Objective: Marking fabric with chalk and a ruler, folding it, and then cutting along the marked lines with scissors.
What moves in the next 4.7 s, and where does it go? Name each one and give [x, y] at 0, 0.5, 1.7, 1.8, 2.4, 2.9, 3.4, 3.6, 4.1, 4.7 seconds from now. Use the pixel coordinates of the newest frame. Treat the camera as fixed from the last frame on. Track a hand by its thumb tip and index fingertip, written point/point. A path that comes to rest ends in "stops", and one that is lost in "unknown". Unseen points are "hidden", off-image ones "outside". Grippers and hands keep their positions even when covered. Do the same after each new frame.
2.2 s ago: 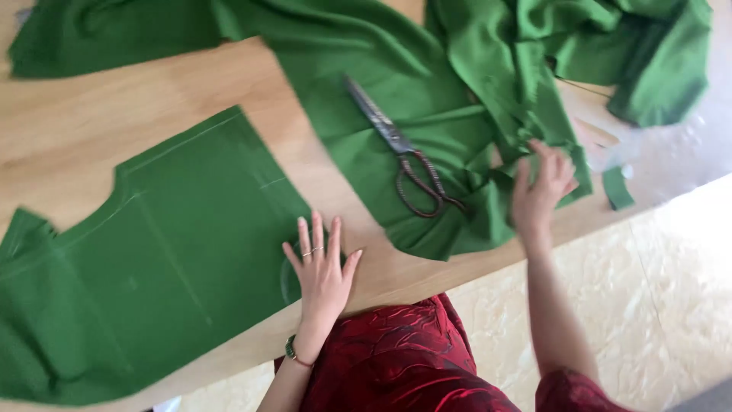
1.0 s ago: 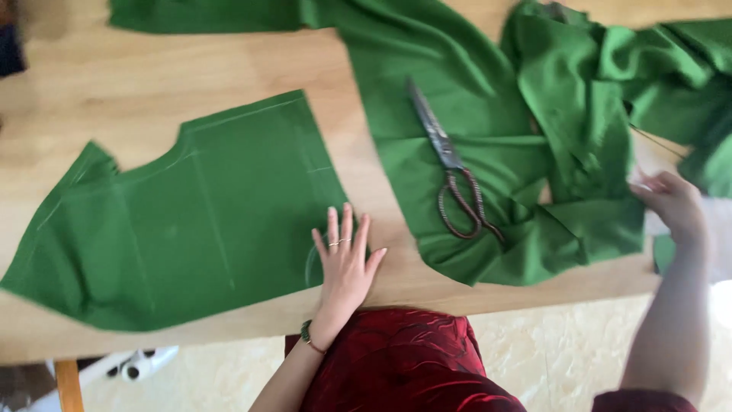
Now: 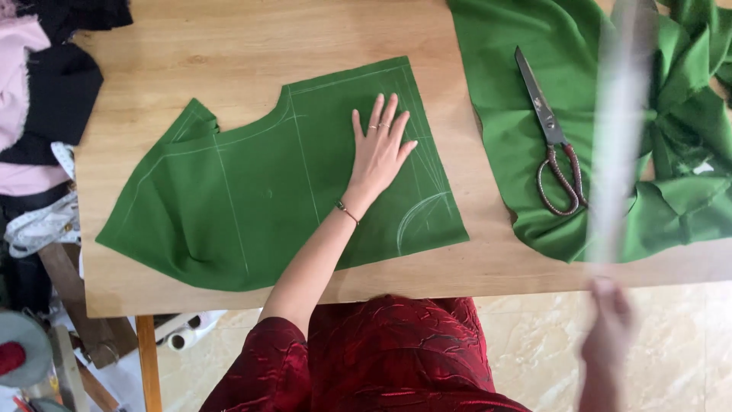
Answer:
clear plastic ruler with red edge: [618, 137] [424, 155] [431, 129] [428, 125] [413, 123] [403, 114] [402, 129] [407, 138] [441, 151] [630, 97]
white tailor's chalk: hidden hidden hidden hidden [420, 90] [403, 66] [447, 162] [465, 200] [508, 293] [629, 193]
left hand: [416, 142]/[407, 115] [411, 127]/[399, 94] [418, 133]/[397, 107] [418, 134]/[397, 107] [418, 134]/[398, 101] [418, 135]/[396, 103] [416, 139]/[397, 113] [418, 140]/[396, 111] [413, 143]/[392, 114] [404, 139]/[393, 128]
right hand: [604, 287]/[605, 284] [474, 298]/[475, 306] [480, 301]/[481, 305] [492, 282]/[493, 287] [418, 83]/[422, 81] [404, 60]/[404, 57] [472, 214]/[467, 212] [494, 278]/[495, 288] [515, 293]/[510, 293] [642, 194]/[643, 196]

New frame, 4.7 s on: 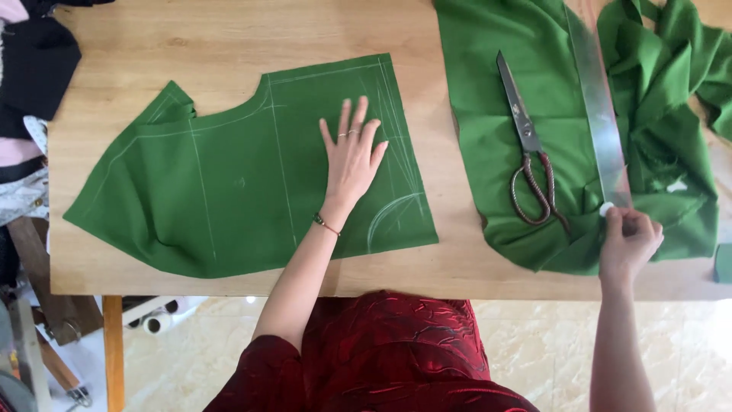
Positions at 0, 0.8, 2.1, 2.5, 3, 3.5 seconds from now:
green chalk-marked fabric panel with neckline curve: [254, 177] [254, 177] [256, 177] [305, 179] [317, 178] [305, 178]
clear plastic ruler with red edge: [598, 114] [606, 91] [589, 103] stops
white tailor's chalk: [606, 209] [609, 209] [623, 200] stops
large tailor's scissors: [530, 144] [530, 144] [526, 132] [586, 104] [598, 104] [598, 104]
large green fabric remnant: [532, 109] [532, 109] [520, 85] [544, 61] [543, 39] [543, 39]
left hand: [382, 140]/[372, 129] [376, 114]/[368, 102] [409, 168]/[381, 135] [484, 176]/[455, 131] [321, 156]/[290, 134] [239, 154]/[211, 145]
right hand: [614, 211]/[616, 214] [611, 201]/[616, 201] [485, 160]/[497, 133] [538, 116]/[556, 92] [535, 128]/[553, 105] [550, 188]/[571, 162]

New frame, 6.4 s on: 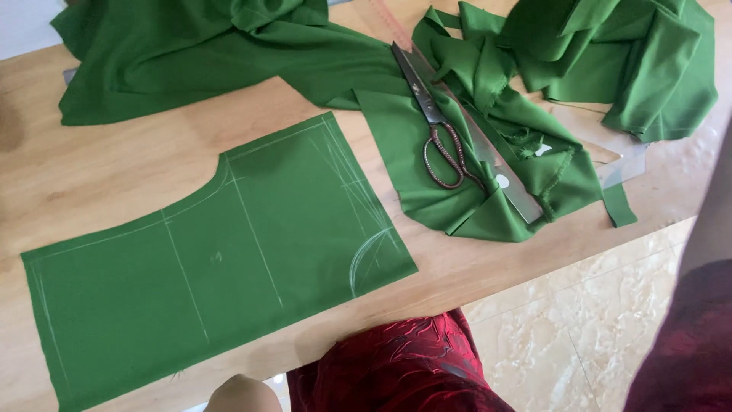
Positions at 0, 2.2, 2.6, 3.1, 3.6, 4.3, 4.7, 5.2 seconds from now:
green chalk-marked fabric panel: hidden [210, 293] [166, 288] [163, 276] [119, 286] [37, 324] [112, 335] [118, 291]

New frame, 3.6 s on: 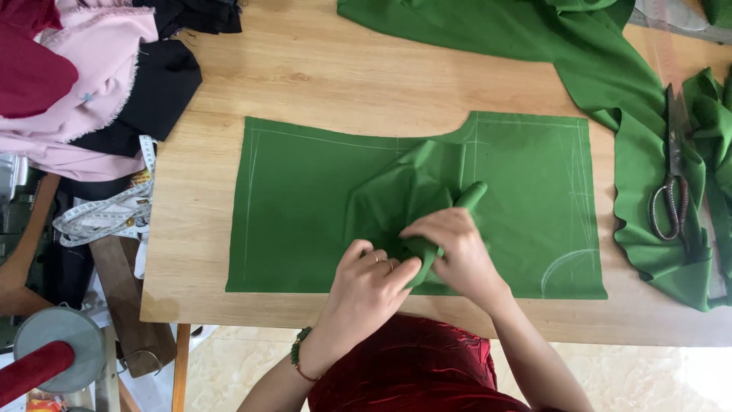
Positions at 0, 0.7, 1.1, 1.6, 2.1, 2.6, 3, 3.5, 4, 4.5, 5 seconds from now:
green chalk-marked fabric panel: [414, 204] [403, 214] [398, 246] [445, 212] [406, 203] [470, 181] [558, 168] [455, 170] [416, 217] [404, 216] [395, 214]
left hand: [404, 268]/[409, 270] [394, 289]/[398, 298] [305, 252]/[311, 242] [201, 260]/[243, 257] [254, 234]/[263, 223] [483, 276]/[436, 214] [498, 248]/[502, 217] [270, 176]/[270, 178] [255, 284]/[275, 250] [283, 134]/[259, 118] [283, 130]/[267, 133]
right hand: [439, 252]/[405, 233] [414, 271]/[390, 266] [516, 184]/[490, 155] [693, 240]/[679, 228] [509, 286]/[526, 233] [449, 228]/[454, 207] [594, 218]/[536, 176] [655, 241]/[626, 211] [588, 282]/[596, 278] [464, 153]/[469, 138] [456, 173]/[474, 168]

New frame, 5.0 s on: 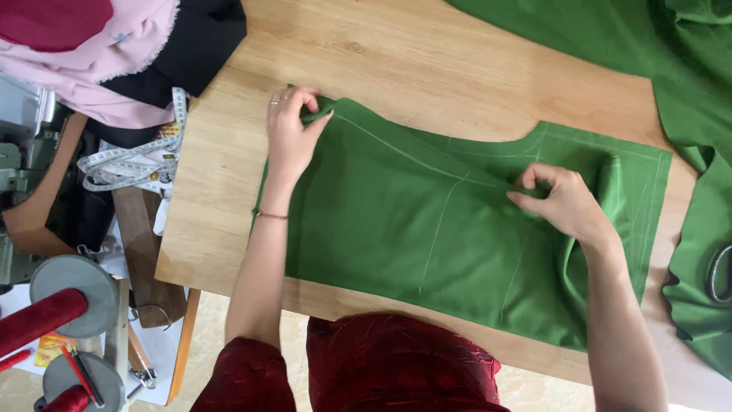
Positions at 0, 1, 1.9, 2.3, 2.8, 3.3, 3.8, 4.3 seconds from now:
left hand: [329, 113]/[312, 115] [292, 147]/[269, 133] [289, 124]/[270, 97] [283, 117]/[274, 89] [294, 116]/[277, 93] [291, 127]/[289, 112] [315, 130]/[296, 104] [303, 121]/[297, 102]
right hand: [511, 195]/[535, 195] [566, 165]/[604, 181] [565, 153]/[585, 166] [569, 156]/[583, 159] [561, 156]/[579, 158] [555, 158]/[569, 140] [557, 158]/[566, 146] [571, 156]/[580, 145]

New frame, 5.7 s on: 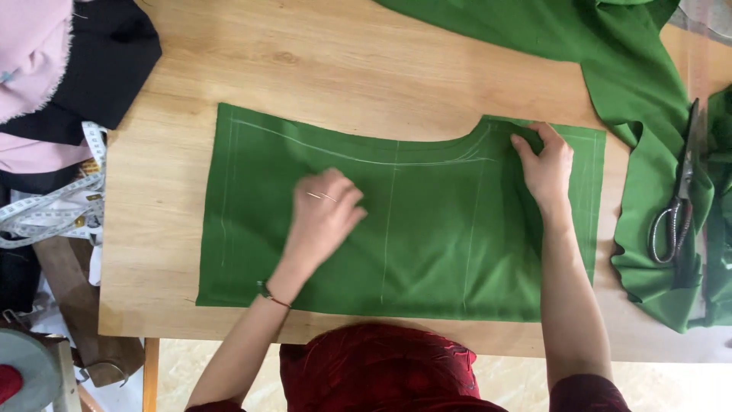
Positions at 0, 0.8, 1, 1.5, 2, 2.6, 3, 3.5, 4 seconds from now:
left hand: [358, 210]/[356, 195] [378, 162]/[380, 145] [372, 164]/[364, 151] [357, 149]/[341, 145] [269, 136]/[244, 116] [226, 136]/[204, 122] [239, 139]/[227, 128] [246, 183]/[251, 159] [236, 135]/[215, 125]
right hand: [515, 139]/[523, 131] [552, 160]/[560, 151] [558, 191]/[565, 183] [515, 130]/[520, 123] [517, 128]/[523, 118] [519, 128]/[525, 118] [522, 129]/[526, 121] [530, 144]/[540, 134] [521, 136]/[529, 130]

